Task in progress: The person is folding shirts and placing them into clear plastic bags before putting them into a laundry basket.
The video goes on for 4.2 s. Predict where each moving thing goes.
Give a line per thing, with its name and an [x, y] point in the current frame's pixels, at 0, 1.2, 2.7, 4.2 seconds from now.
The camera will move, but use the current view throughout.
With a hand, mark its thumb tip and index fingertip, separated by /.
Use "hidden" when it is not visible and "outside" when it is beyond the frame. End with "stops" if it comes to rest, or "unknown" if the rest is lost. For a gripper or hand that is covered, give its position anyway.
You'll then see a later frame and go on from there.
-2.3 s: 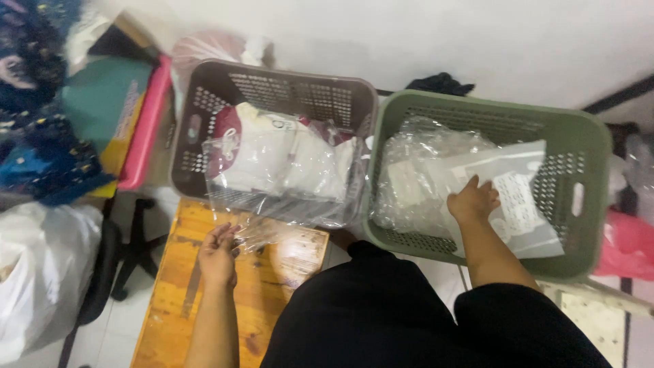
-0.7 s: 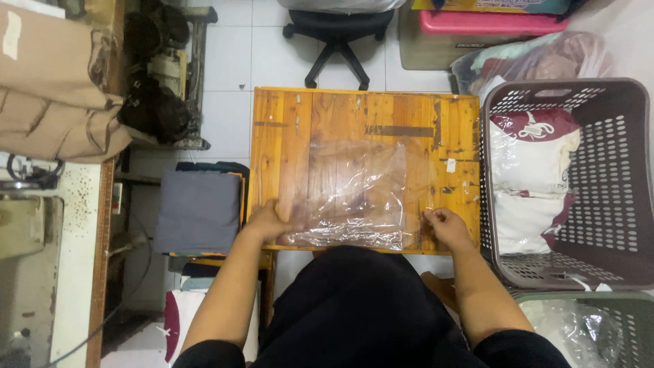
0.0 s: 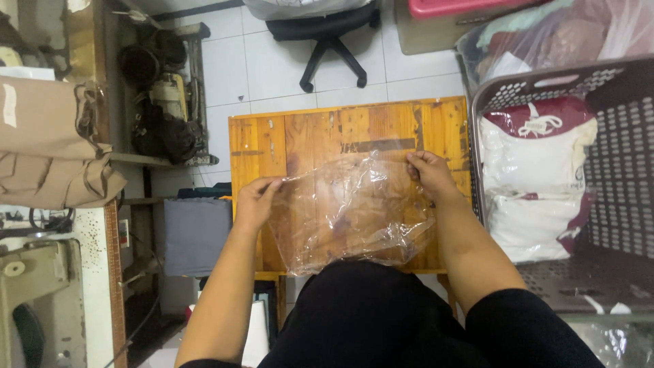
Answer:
clear plastic bag: [353, 213] [348, 201] [344, 199] [308, 145]
white and maroon hooded shirt: [245, 332] [245, 332] [245, 332] [212, 343]
left hand: [281, 182]/[283, 179] [301, 200]/[295, 178] [292, 194]/[282, 177] [236, 350]/[255, 349]
right hand: [409, 156]/[409, 158] [383, 129]/[383, 127] [326, 205]/[313, 179] unknown

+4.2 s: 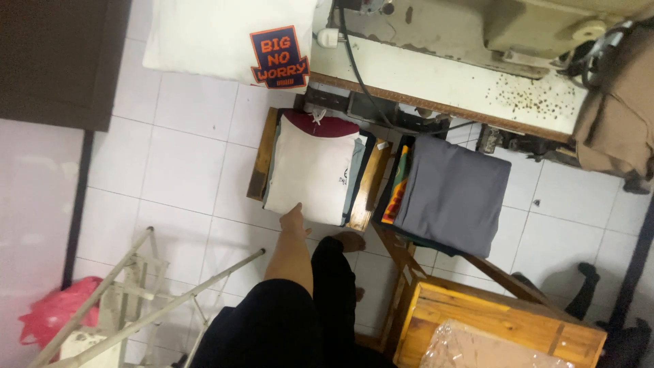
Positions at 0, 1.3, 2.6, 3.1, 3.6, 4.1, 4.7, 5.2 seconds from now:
white and maroon hooded shirt: [312, 169] [419, 248] outside outside outside outside outside outside
left hand: [300, 204]/[291, 215] [402, 218]/[382, 200] outside outside outside outside outside outside

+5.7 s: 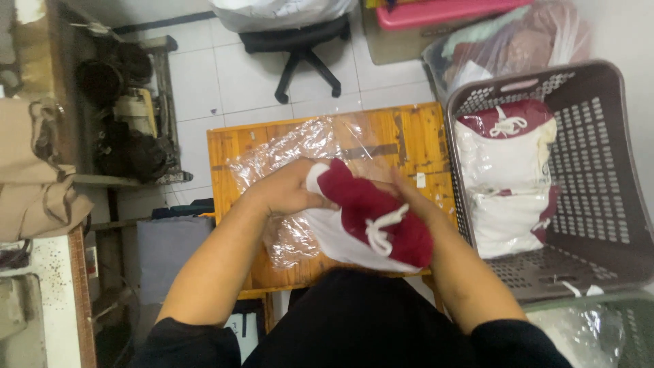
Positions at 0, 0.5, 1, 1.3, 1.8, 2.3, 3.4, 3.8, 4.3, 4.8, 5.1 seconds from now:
clear plastic bag: [301, 179] [301, 179] [301, 179] [301, 179] [301, 179] [301, 179] [301, 179] [308, 198] [304, 155] [293, 168] [293, 177]
white and maroon hooded shirt: [368, 220] [336, 189] [342, 209] [341, 215] [344, 219] [344, 220] [400, 207] [468, 203] [484, 200] [423, 209] [378, 214]
left hand: [339, 208]/[348, 186] [310, 151]/[297, 146] [317, 200]/[302, 200] [313, 201]/[314, 205] [309, 219]/[321, 223] [332, 227]/[316, 224] [393, 250]/[398, 231] [394, 189]/[370, 168] [369, 212]/[358, 198] [341, 187]/[339, 190] [327, 193]/[329, 193]
right hand: [396, 175]/[358, 191] [370, 214]/[373, 179] [369, 204]/[375, 197] [367, 216]/[371, 199] [377, 218]/[377, 200] [353, 212]/[379, 188] [386, 203]/[408, 189] [451, 209]/[480, 188] [468, 218]/[491, 190] [436, 235]/[440, 202] [399, 238]/[397, 207]

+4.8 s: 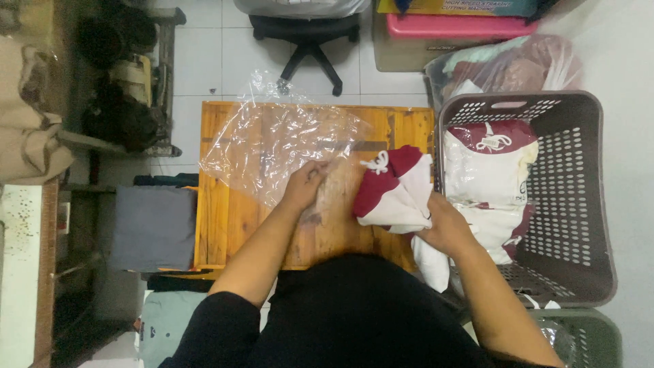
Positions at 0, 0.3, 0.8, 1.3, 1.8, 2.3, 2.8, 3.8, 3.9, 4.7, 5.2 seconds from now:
clear plastic bag: [281, 145] [279, 151] [279, 128] [270, 127] [271, 114] [296, 148] [272, 168] [277, 174] [277, 177] [258, 161] [271, 187]
white and maroon hooded shirt: [401, 202] [357, 202] [326, 182] [289, 151] [280, 155] [299, 155] [280, 170] [288, 174] [287, 176] [271, 158] [283, 179]
left hand: [326, 173]/[323, 176] [310, 173]/[313, 174] [319, 197]/[313, 198] [349, 257]/[356, 225] [244, 146]/[281, 145] [271, 197]/[293, 197] [238, 183]/[262, 183] [260, 216]/[261, 214] [257, 218]/[259, 216] [243, 196]/[224, 175] [269, 244]/[248, 207]
right hand: [409, 228]/[418, 197] [374, 227]/[377, 198] [326, 210]/[340, 177] [287, 181]/[313, 153] [243, 156]/[294, 126] [269, 139]/[322, 111] [286, 168]/[301, 143] [346, 244]/[347, 236] [347, 230]/[368, 205] [334, 178]/[341, 149] [331, 234]/[341, 191]

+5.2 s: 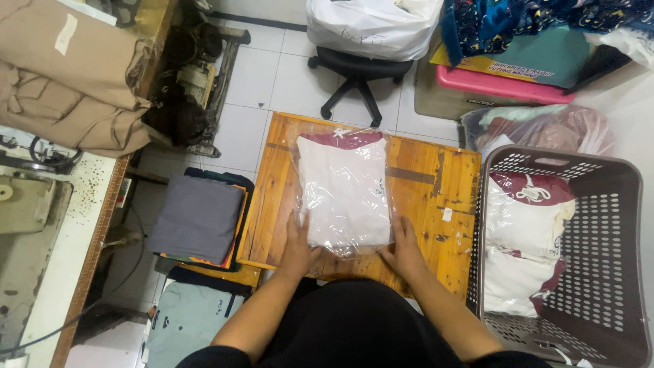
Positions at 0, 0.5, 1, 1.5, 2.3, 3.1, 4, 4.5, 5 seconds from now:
clear plastic bag: [344, 192] [344, 158] [337, 183] [338, 192] [340, 193] [343, 199] [352, 159] [346, 201] [342, 208]
white and maroon hooded shirt: [344, 190] [344, 156] [338, 177] [336, 181] [340, 182] [342, 190] [351, 148] [346, 189] [342, 199]
left hand: [321, 248]/[309, 209] [315, 194]/[306, 170] [281, 243]/[288, 217] [326, 218]/[317, 192] [269, 209]/[244, 204] [268, 232]/[250, 224] [319, 142]/[315, 142] [311, 234]/[300, 231] [282, 241]/[288, 215]
right hand: [379, 250]/[396, 210] [383, 199]/[393, 174] [387, 254]/[383, 227] [405, 243]/[406, 236] [383, 214]/[392, 217] [377, 228]/[395, 215] [401, 142]/[403, 155] [385, 229]/[392, 233] [401, 246]/[399, 218]

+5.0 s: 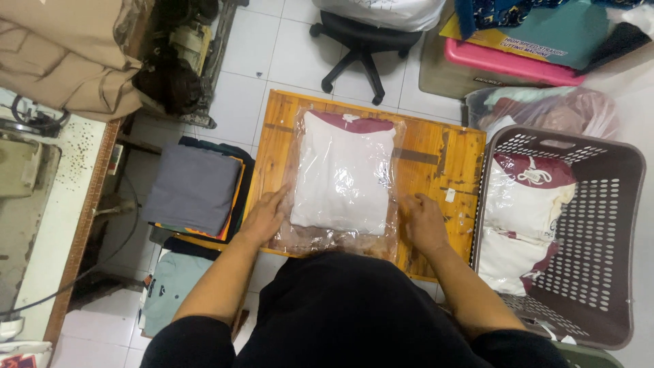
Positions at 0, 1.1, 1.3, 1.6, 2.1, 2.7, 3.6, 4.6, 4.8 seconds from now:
clear plastic bag: [343, 182] [368, 153] [364, 169] [361, 172] [364, 176] [363, 175] [361, 171] stops
white and maroon hooded shirt: [343, 173] [363, 148] [365, 156] [364, 162] [364, 163] [362, 168] [359, 170] stops
left hand: [281, 213]/[287, 187] [383, 204]/[391, 190] [381, 218]/[387, 196] [312, 179]/[305, 175] [299, 220]/[307, 200] [299, 223]/[308, 220] [297, 203]/[307, 205] [297, 201]/[294, 206] [298, 203]/[293, 199]
right hand: [401, 222]/[401, 194] [403, 170]/[396, 171] [418, 184]/[415, 190] [394, 202]/[396, 205] [415, 217]/[411, 201] [415, 241]/[406, 230] [409, 231]/[403, 226] [397, 227]/[405, 237] [398, 227]/[406, 230]

